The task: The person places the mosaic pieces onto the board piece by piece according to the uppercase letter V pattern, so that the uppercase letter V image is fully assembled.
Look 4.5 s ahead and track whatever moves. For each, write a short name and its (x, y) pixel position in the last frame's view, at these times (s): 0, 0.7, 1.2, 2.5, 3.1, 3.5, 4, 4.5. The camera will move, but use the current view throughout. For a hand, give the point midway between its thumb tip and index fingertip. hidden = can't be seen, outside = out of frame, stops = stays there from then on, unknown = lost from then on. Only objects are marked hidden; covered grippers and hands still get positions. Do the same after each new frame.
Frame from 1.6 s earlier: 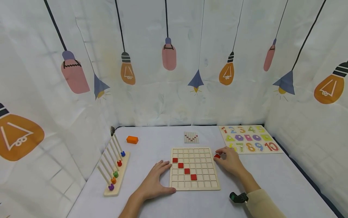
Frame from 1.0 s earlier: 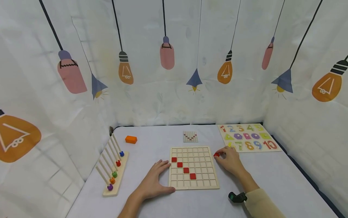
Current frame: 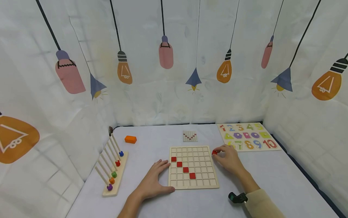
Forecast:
red square mosaic tile: (215, 153) (207, 156) (200, 163) (198, 169) stops
right hand: (209, 155) (200, 159) (194, 165) (191, 172) (193, 170) (200, 166) (209, 166) (216, 167)

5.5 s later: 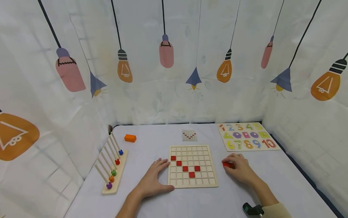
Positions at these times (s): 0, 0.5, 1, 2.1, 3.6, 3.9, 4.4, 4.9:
red square mosaic tile: (226, 164) (224, 162) (218, 157) (204, 161) stops
right hand: (219, 167) (218, 165) (212, 161) (197, 164) (196, 164) (202, 165) (213, 166) (220, 168)

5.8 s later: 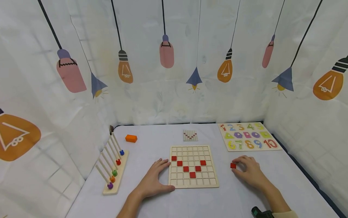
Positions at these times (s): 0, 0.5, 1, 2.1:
red square mosaic tile: (233, 165) (233, 166) (233, 163) (213, 158)
right hand: (228, 169) (228, 170) (228, 166) (208, 161)

